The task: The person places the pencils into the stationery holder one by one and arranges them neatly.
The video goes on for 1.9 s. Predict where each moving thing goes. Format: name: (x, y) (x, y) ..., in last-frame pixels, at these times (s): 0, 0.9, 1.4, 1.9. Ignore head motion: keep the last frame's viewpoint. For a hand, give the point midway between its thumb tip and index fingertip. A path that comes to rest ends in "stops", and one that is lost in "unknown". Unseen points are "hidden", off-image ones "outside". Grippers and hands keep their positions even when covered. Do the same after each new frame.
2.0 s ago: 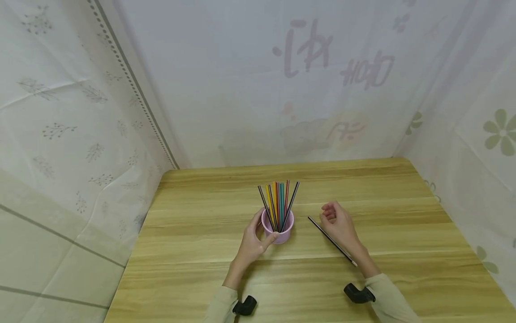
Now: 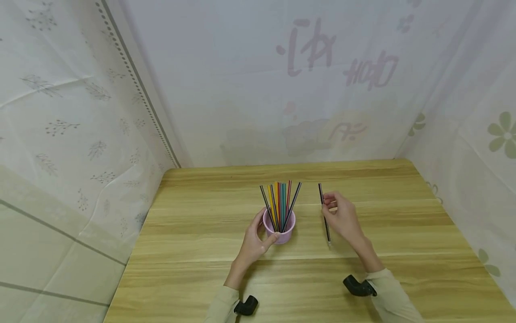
black striped pencil: (325, 215) (311, 184) (297, 187) (285, 203)
right hand: (320, 204) (311, 175) (296, 177) (284, 191)

